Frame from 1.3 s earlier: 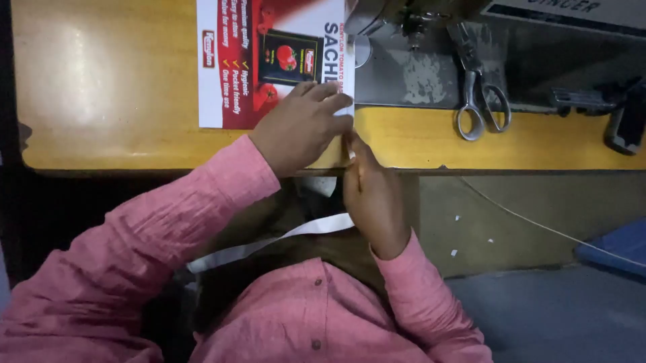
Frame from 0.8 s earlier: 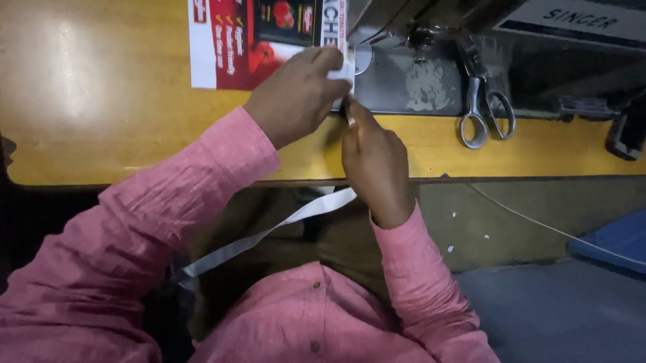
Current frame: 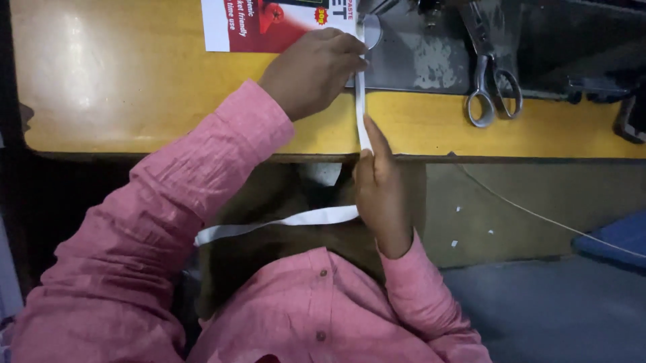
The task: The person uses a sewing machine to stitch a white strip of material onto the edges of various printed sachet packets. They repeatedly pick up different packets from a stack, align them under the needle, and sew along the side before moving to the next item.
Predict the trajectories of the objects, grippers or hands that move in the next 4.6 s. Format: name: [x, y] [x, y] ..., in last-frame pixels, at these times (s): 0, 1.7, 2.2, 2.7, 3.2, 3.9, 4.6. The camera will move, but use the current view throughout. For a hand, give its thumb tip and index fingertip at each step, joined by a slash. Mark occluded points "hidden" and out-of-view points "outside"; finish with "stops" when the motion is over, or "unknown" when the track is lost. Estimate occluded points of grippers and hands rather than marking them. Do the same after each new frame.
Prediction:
red and white tomato paste sachet sheet: [278, 15] outside stops
blue and yellow Zesta jam sheet: hidden hidden hidden outside [279, 113] [285, 115] [286, 109]
long white fabric strip: [363, 136] [357, 138] [359, 139] [358, 145] [364, 170] [363, 172] [361, 161]
left hand: [355, 81]/[366, 67] [351, 103]/[352, 80] unknown
right hand: [367, 152]/[365, 117] [358, 183]/[361, 151] [358, 187]/[363, 154] [359, 187]/[361, 155] [379, 185]/[371, 153] [366, 188]/[366, 155] [360, 187]/[361, 152]

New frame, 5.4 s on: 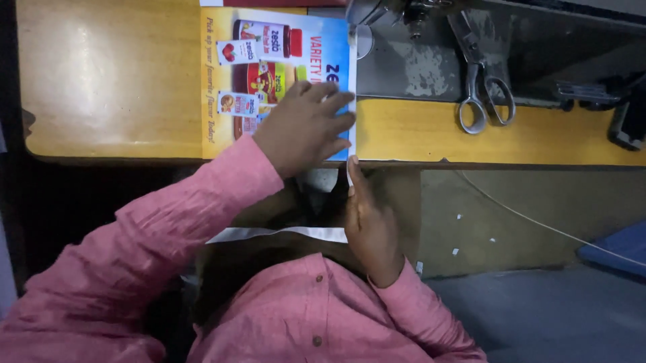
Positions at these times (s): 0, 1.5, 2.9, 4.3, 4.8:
blue and yellow Zesta jam sheet: [277, 85] [270, 15] [271, 4] stops
long white fabric strip: [351, 161] [353, 117] [350, 148] [351, 156] [351, 159]
left hand: [348, 142]/[352, 122] [342, 89]/[347, 87] [357, 116]/[353, 89] [275, 77]/[263, 38] outside
right hand: [352, 195]/[353, 162] [356, 132]/[350, 106] [352, 176]/[354, 142] [352, 199]/[352, 166] [350, 202]/[354, 168]

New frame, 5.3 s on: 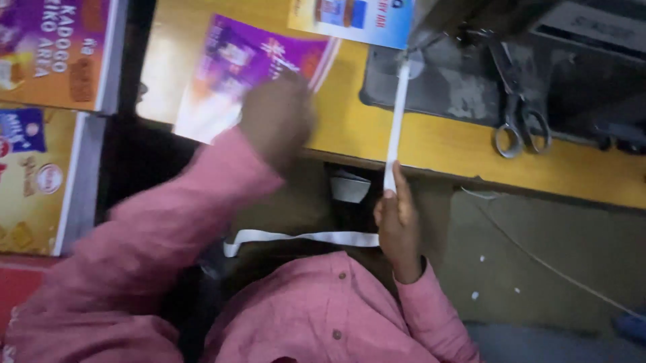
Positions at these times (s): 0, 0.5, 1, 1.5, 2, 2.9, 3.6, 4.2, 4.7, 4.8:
purple and orange Kadogo sheet: [252, 86] [340, 116] [344, 106] [344, 100] [343, 97] [346, 58] [351, 18] [348, 28] [347, 37] [346, 40]
long white fabric strip: [391, 166] [394, 190] [392, 176] [393, 174] [391, 175] [393, 154] [401, 105] [397, 138] [395, 143] [394, 145]
left hand: [300, 111]/[287, 87] [398, 157]/[382, 143] [393, 142]/[390, 116] [396, 133]/[407, 106] [393, 127]/[404, 104] [393, 131]/[395, 128] [392, 89]/[391, 90] [390, 96]/[404, 96] [406, 116]/[394, 105] [404, 117]/[395, 105]
right hand: [391, 194]/[394, 165] [394, 191]/[392, 169] [393, 195]/[396, 166] [390, 199]/[392, 167] [391, 195]/[396, 164] [395, 165]/[393, 140] [406, 117]/[402, 89] [400, 152]/[401, 125] [388, 182]/[398, 150] [387, 181]/[396, 153]

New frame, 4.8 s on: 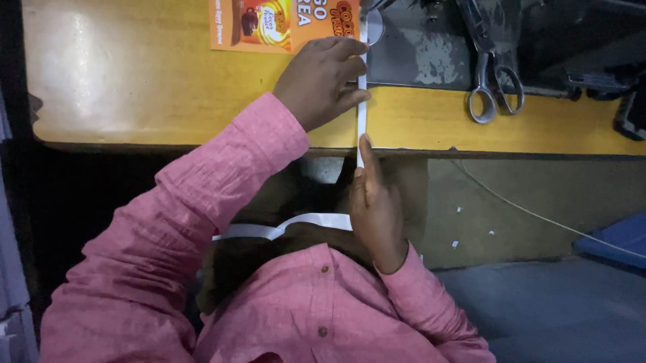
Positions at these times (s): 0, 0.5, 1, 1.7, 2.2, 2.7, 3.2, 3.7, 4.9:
purple and orange Kadogo sheet: [285, 16] [290, 4] outside stops
golden yellow biscuit sheet: outside outside outside outside outside outside [145, 85] [280, 101] [287, 101]
long white fabric strip: [362, 129] [360, 153] [360, 137] [361, 120] [362, 145] [358, 153] [359, 156] [334, 246] [362, 158]
left hand: [369, 96]/[357, 82] [375, 137]/[363, 107] [368, 111]/[361, 82] [372, 155]/[363, 132] [14, 166]/outside outside [200, 108]/[194, 84] [365, 113]/[356, 109] [373, 129]/[365, 97]
right hand: [360, 173]/[365, 138] [357, 184]/[360, 143] [362, 161]/[362, 127] [359, 193]/[353, 166] [365, 188]/[364, 160] [361, 192]/[364, 161] [364, 195]/[367, 160] [371, 188]/[368, 161] [361, 197]/[360, 160]

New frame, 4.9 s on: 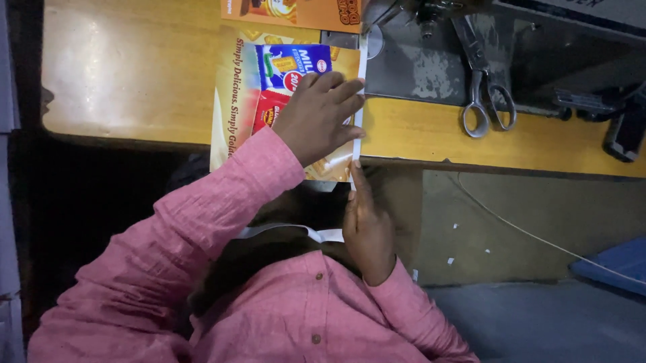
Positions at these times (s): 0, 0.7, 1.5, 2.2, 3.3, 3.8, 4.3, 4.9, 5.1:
golden yellow biscuit sheet: [287, 104] [285, 103] [286, 102] [284, 66] [284, 11] [281, 26] [280, 28] [281, 21] [281, 14]
long white fabric strip: [355, 159] [354, 160] [355, 161] [356, 151] [361, 97] [357, 147] [354, 141] [353, 158] [354, 148]
left hand: [367, 132]/[361, 102] [363, 128]/[361, 87] [362, 125]/[356, 96] [354, 129]/[356, 112] [345, 77]/[349, 75] [351, 94]/[362, 90] [363, 115]/[360, 89] [361, 136]/[355, 108] [362, 123]/[358, 96]
right hand: [353, 196]/[353, 161] [350, 200]/[353, 168] [352, 198]/[353, 166] [357, 165]/[355, 136] [364, 100]/[359, 84] [358, 169]/[361, 139] [350, 178]/[356, 145] [352, 179]/[356, 148] [356, 168]/[356, 136]

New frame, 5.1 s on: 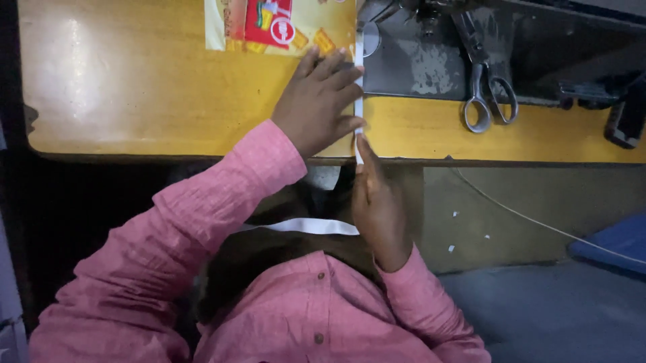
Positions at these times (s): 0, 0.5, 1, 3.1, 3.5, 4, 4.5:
golden yellow biscuit sheet: [281, 18] [283, 13] [278, 33] stops
red soy sauce sheet: hidden hidden hidden outside [255, 128] [288, 134] [286, 126]
long white fabric strip: [358, 149] [361, 144] [364, 165] [357, 166] [359, 175] [365, 178] [367, 186]
left hand: [366, 123]/[360, 95] [366, 102]/[362, 77] [368, 119]/[373, 94] [129, 273]/[141, 231] [339, 95]/[333, 89] [339, 189]/[331, 145] [339, 131]/[342, 115]
right hand: [362, 171]/[361, 137] [360, 159]/[365, 127] [362, 184]/[374, 147] [360, 199]/[366, 165] [363, 194]/[369, 157] [366, 195]/[366, 160] [372, 198]/[368, 163]

